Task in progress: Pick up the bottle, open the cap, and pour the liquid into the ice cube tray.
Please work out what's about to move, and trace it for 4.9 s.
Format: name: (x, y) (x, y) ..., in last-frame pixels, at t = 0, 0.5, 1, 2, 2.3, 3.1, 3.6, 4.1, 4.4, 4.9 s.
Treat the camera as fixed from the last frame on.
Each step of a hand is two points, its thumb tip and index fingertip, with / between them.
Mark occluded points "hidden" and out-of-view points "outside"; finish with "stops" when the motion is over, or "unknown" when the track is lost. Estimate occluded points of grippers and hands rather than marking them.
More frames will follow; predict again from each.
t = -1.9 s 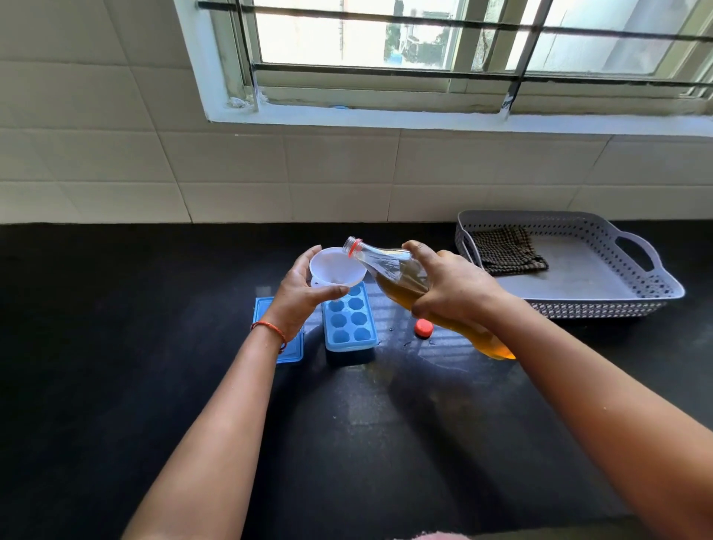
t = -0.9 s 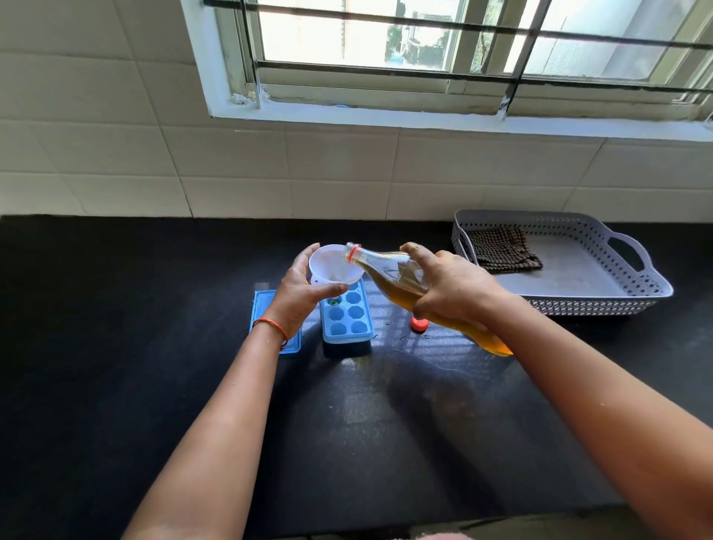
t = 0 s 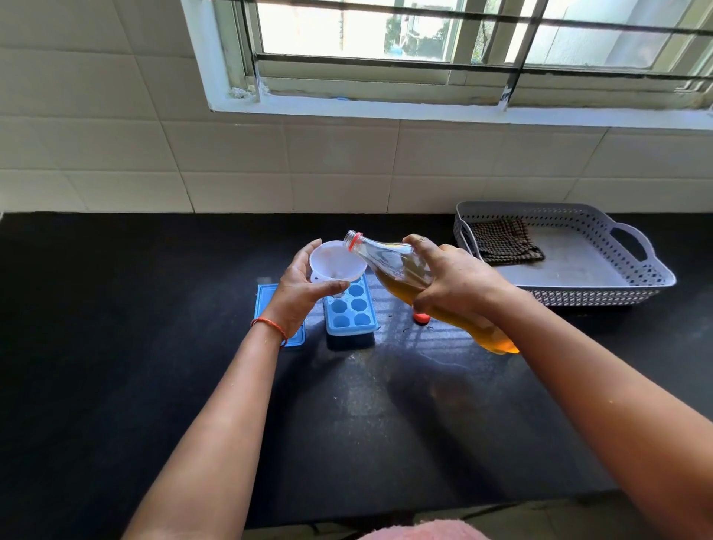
clear plastic bottle of amber liquid: (435, 292) (434, 300) (435, 300) (437, 310) (439, 313) (441, 312) (453, 313) (464, 317) stops
white plastic funnel: (338, 263) (339, 269) (337, 269) (337, 279) (338, 280) (340, 280) (353, 279) (363, 284) stops
left hand: (347, 288)/(327, 246) (350, 296)/(330, 252) (347, 296)/(328, 253) (346, 314)/(327, 263) (345, 312)/(328, 265) (344, 311)/(330, 263) (357, 313)/(344, 263) (371, 316)/(357, 265) stops
right hand: (415, 309)/(407, 231) (418, 317)/(407, 240) (417, 317)/(406, 240) (420, 327)/(409, 248) (421, 329)/(409, 249) (422, 329)/(411, 248) (432, 331)/(423, 248) (447, 336)/(434, 255) (446, 336)/(434, 254) (442, 331)/(431, 248)

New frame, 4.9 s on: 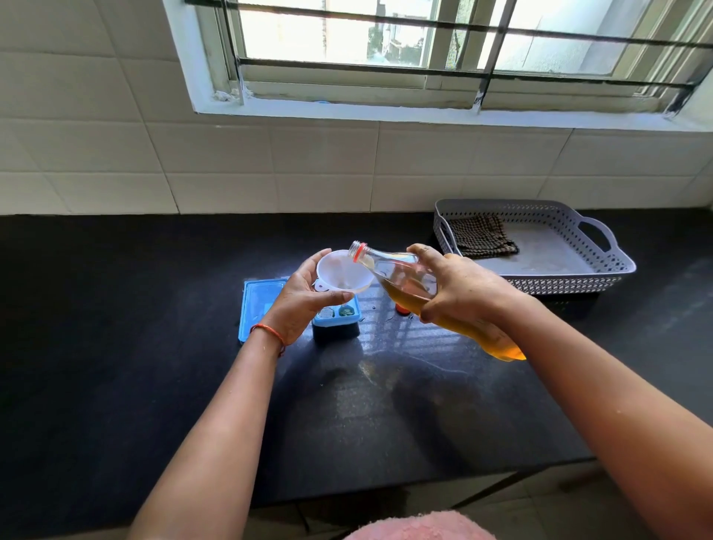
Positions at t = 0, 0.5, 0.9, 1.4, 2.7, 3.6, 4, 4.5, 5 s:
clear plastic bottle of amber liquid: (438, 299) (436, 293) (435, 290) (434, 288) (432, 285) (425, 275) stops
white plastic funnel: (344, 273) (344, 262) (345, 262) (345, 260) (344, 259) (339, 248) stops
left hand: (351, 302)/(336, 258) (349, 291)/(335, 249) (350, 291)/(337, 250) (350, 290)/(336, 249) (349, 288)/(336, 248) (344, 274)/(328, 236) stops
right hand: (420, 316)/(409, 240) (416, 310)/(408, 235) (415, 307)/(407, 235) (417, 302)/(407, 232) (416, 300)/(404, 230) (409, 288)/(398, 221) stops

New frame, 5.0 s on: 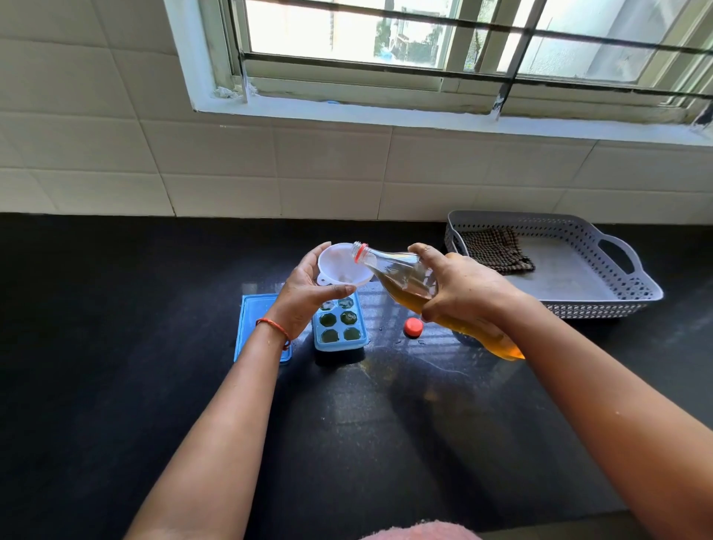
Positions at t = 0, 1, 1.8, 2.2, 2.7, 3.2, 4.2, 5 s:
clear plastic bottle of amber liquid: (439, 299) (432, 289) (427, 287) (428, 286) (427, 286) (429, 285) (425, 277) (431, 282)
white plastic funnel: (345, 265) (342, 250) (340, 253) (341, 253) stops
left hand: (349, 296)/(336, 253) (350, 278)/(332, 236) (347, 283)/(331, 242) (347, 283)/(332, 242) (349, 283)/(332, 242) stops
right hand: (421, 315)/(411, 239) (413, 304)/(407, 229) (411, 300)/(402, 228) (413, 300)/(403, 229) (410, 300)/(401, 228) (413, 298)/(403, 228) (405, 289)/(403, 215) (415, 294)/(407, 221)

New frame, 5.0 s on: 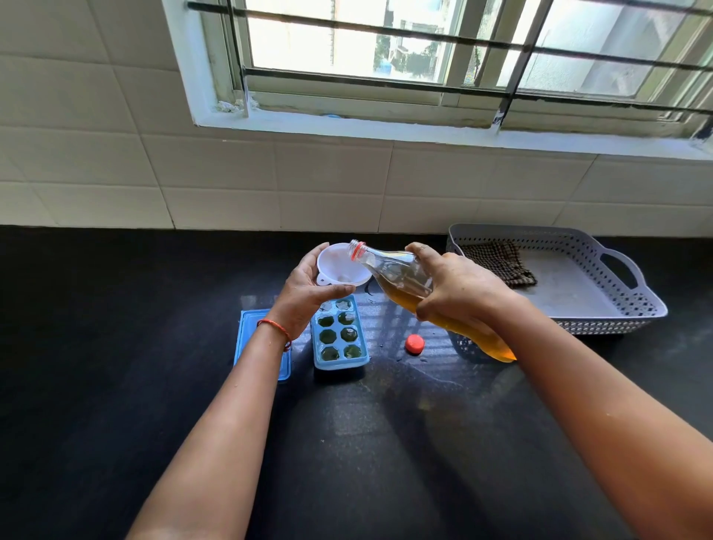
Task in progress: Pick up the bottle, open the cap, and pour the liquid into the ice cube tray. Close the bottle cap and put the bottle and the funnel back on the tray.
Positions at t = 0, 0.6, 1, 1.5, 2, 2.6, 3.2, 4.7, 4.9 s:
clear plastic bottle of amber liquid: (433, 301) (434, 301) (435, 287) (422, 243) (423, 248) (423, 248) (413, 247) (417, 257) (416, 257)
white plastic funnel: (344, 265) (345, 266) (344, 264) (339, 259) (397, 251) (481, 344) (471, 339) stops
red bottle cap: (414, 344) (414, 344) (414, 344) (414, 344) (414, 344) (414, 344) (414, 344) (438, 173) (433, 172)
left hand: (350, 294)/(335, 252) (353, 296)/(336, 252) (349, 292)/(331, 249) (346, 288)/(317, 246) (385, 286)/(364, 246) (436, 257)/(389, 206) (432, 262)/(403, 221) (426, 275)/(405, 232) (425, 276)/(405, 233)
right hand: (416, 312)/(408, 238) (418, 311)/(409, 238) (411, 295)/(418, 226) (394, 249)/(443, 207) (420, 272)/(419, 293) (461, 326)/(466, 318) (430, 313)/(419, 300) (422, 187)/(412, 172) (409, 190)/(420, 183)

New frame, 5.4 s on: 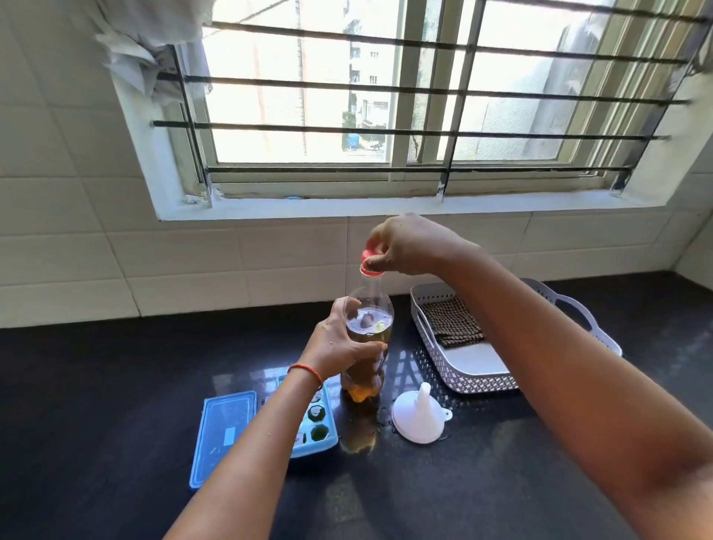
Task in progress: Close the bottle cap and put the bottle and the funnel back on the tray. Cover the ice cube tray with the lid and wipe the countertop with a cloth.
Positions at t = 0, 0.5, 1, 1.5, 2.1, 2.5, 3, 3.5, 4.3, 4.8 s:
clear plastic bottle of amber liquid: (368, 333) (367, 332) (369, 333) (370, 334) (379, 339) (389, 336) (360, 335) (390, 274) (532, 271) (532, 284)
white plastic funnel: (420, 413) (420, 413) (420, 413) (420, 413) (420, 413) (420, 413) (418, 417) (526, 325) (545, 353) (545, 353)
red bottle cap: (370, 259) (373, 258) (378, 269) (378, 259) (383, 269) (399, 271) (356, 266) (383, 198) (555, 213) (561, 221)
left hand: (383, 345)/(360, 304) (384, 346)/(360, 302) (385, 349)/(365, 304) (389, 346)/(363, 307) (396, 355)/(377, 315) (409, 346)/(361, 313) (389, 339)/(345, 313) (419, 275)/(371, 249) (562, 272)/(528, 247) (536, 285)/(506, 262)
right hand: (362, 259)/(370, 252) (359, 265)/(370, 252) (356, 242)/(396, 260) (353, 265)/(385, 263) (372, 282)/(378, 268) (384, 264)/(409, 269) (418, 400)/(421, 371) (545, 308)/(537, 303) (567, 325)/(564, 315) (571, 308)/(564, 304)

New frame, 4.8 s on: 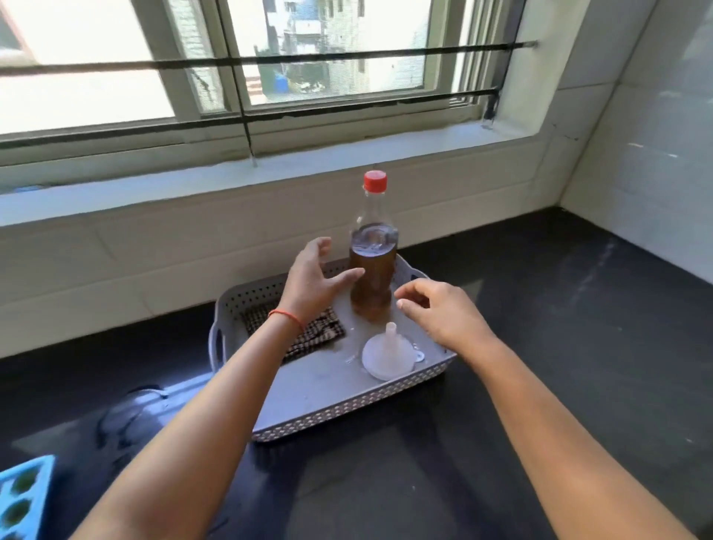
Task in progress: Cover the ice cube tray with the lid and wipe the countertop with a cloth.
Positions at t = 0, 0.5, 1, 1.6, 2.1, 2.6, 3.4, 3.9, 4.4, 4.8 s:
blue ice cube tray: (20, 501) (20, 501) (20, 501) (20, 501) (20, 501) (31, 532) outside outside outside (376, 507)
blue rectangular lid: outside outside outside (18, 477) (52, 515) (62, 507) (56, 530) outside (177, 527) (385, 488)
left hand: (361, 273)/(331, 243) outside outside outside outside outside outside outside outside (313, 522)/(306, 519)
right hand: (399, 301)/(394, 294) (147, 388)/(134, 397) outside outside (6, 503)/(42, 489) (15, 494)/(57, 468) (6, 507)/(32, 498) outside (202, 517)/(200, 512) (419, 463)/(416, 451)

